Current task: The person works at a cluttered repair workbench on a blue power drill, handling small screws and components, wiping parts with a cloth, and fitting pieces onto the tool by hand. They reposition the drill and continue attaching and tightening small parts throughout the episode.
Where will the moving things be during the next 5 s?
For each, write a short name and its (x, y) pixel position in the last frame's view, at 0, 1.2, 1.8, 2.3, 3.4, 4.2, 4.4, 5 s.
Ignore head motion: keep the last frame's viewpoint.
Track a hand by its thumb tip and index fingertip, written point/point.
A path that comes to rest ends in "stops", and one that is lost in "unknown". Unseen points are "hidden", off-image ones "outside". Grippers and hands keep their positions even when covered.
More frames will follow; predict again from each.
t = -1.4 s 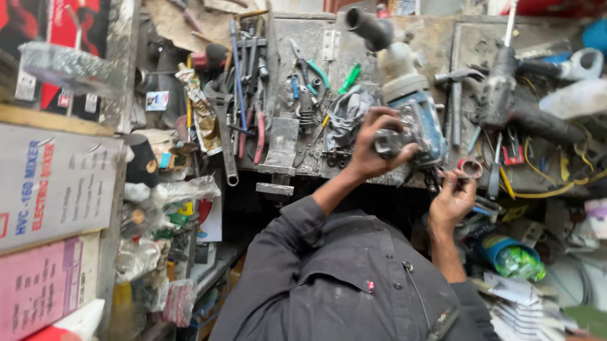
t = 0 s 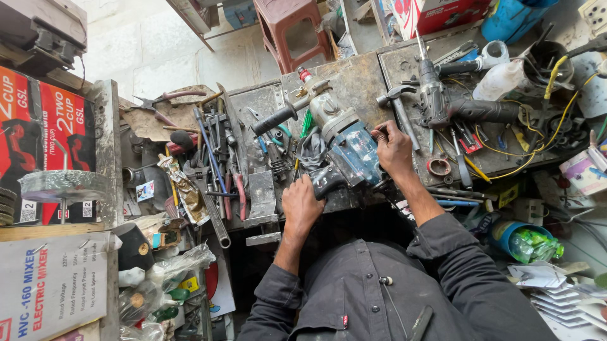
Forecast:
blue and grey power drill: (349, 144) (353, 149) (356, 148) (356, 153) (356, 146) (356, 132) (360, 131) (366, 129)
long thin screw: hidden hidden hidden (385, 141) (387, 123) (359, 148) (360, 150) hidden
left hand: (323, 200)/(307, 185) (323, 207)/(314, 193) (324, 201)/(315, 189) (324, 211)/(315, 201) (327, 203)/(318, 190) (336, 198)/(324, 185) (340, 198)/(328, 184) (344, 196)/(332, 181)
right hand: (375, 130)/(378, 129) (382, 126)/(382, 132) (374, 88)/(383, 75) (379, 97)/(379, 82) (380, 116)/(375, 122) (360, 151)/(361, 148) (364, 153)/(363, 150) (367, 147)/(367, 146)

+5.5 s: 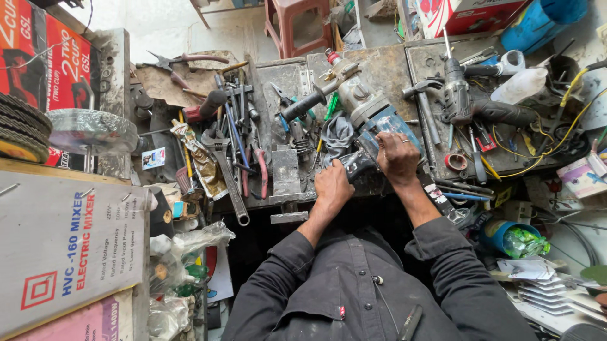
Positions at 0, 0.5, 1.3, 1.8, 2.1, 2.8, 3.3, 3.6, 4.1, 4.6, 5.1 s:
blue and grey power drill: (377, 123) (373, 120) (368, 119) (366, 123) (362, 126) (365, 124) (367, 125) (366, 124) (366, 127) (367, 123) (359, 130)
left hand: (348, 185)/(336, 169) (343, 184)/(332, 168) (339, 186)/(327, 169) (336, 189)/(324, 174) (336, 189)/(324, 174) (335, 188)/(324, 174) (337, 190)/(325, 174) stops
right hand: (379, 137)/(380, 136) (374, 143)/(371, 138) (366, 142)/(365, 134) (364, 137)/(364, 133) (380, 120)/(380, 125) (373, 140)/(376, 137) (367, 153)/(363, 144) (366, 153)/(363, 143) (371, 144)/(367, 138) (370, 135)/(374, 125) (369, 105)/(368, 93)

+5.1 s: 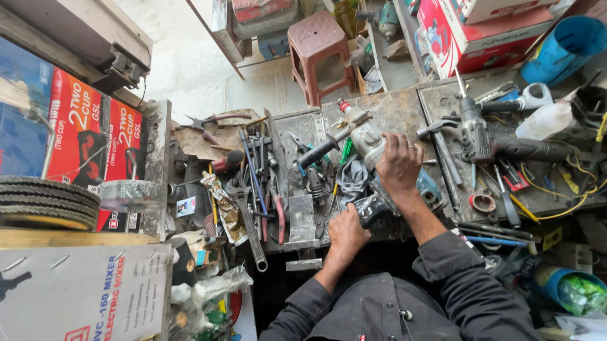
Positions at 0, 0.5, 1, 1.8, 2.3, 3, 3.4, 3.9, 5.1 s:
blue and grey power drill: (381, 167) (386, 164) (385, 161) (388, 158) stops
long thin screw: (397, 169) (398, 161) (399, 154) (403, 173) (402, 178) hidden hidden hidden hidden
right hand: (387, 145)/(385, 133) (401, 137)/(400, 131) (395, 152)/(404, 155) (397, 170)/(402, 166) (396, 174)/(398, 170) (394, 188)/(384, 178) (394, 182)/(389, 176) (388, 189)/(380, 181) (396, 181)/(387, 175)

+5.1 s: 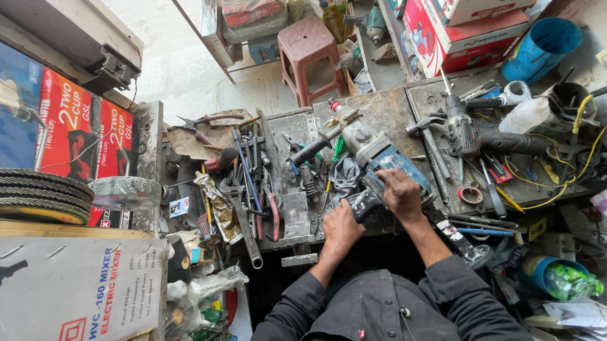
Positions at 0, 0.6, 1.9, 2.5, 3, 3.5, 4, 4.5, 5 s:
long thin screw: hidden (381, 176) hidden hidden (402, 164) (397, 164) (391, 177) hidden hidden
right hand: (387, 178)/(378, 173) (377, 171)/(382, 170) (390, 139)/(398, 123) (393, 124)/(394, 115) (391, 156)/(398, 155) (390, 165)/(390, 160) (385, 174)/(386, 171) (386, 184)/(378, 176) (385, 179)/(377, 173)

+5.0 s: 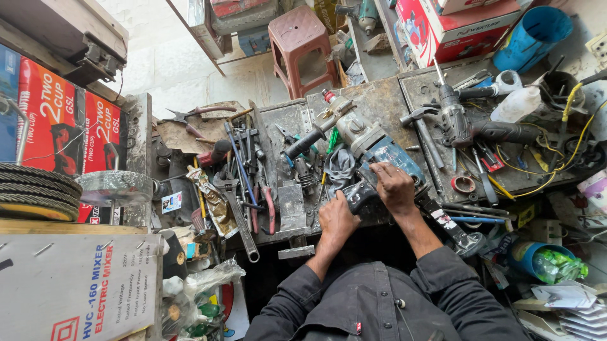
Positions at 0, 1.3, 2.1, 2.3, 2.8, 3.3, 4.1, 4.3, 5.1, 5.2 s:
long thin screw: hidden hidden (401, 155) (415, 145) (404, 146) (402, 147) (399, 148) (398, 149) hidden hidden
right hand: (379, 170)/(372, 164) (383, 158)/(397, 150) (393, 153)/(394, 149) (409, 140)/(410, 137) (400, 145)/(400, 143) (399, 149)/(397, 144) (398, 150)/(393, 145) (393, 146)/(394, 143) (393, 146)/(396, 152) (394, 146)/(395, 151)

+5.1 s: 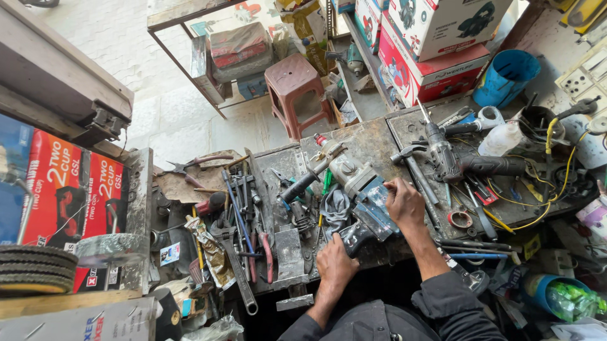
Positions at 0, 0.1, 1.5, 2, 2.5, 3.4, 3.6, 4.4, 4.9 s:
long thin screw: hidden hidden hidden (415, 148) (403, 173) (378, 206) (378, 205) (379, 201) (379, 199)
right hand: (387, 182)/(391, 187) (388, 182)/(390, 187) (403, 147)/(397, 142) (406, 136)/(405, 137) (394, 174)/(396, 175) (375, 206)/(379, 204) (375, 205)/(376, 203) (374, 203)/(373, 200) (372, 197)/(377, 195)

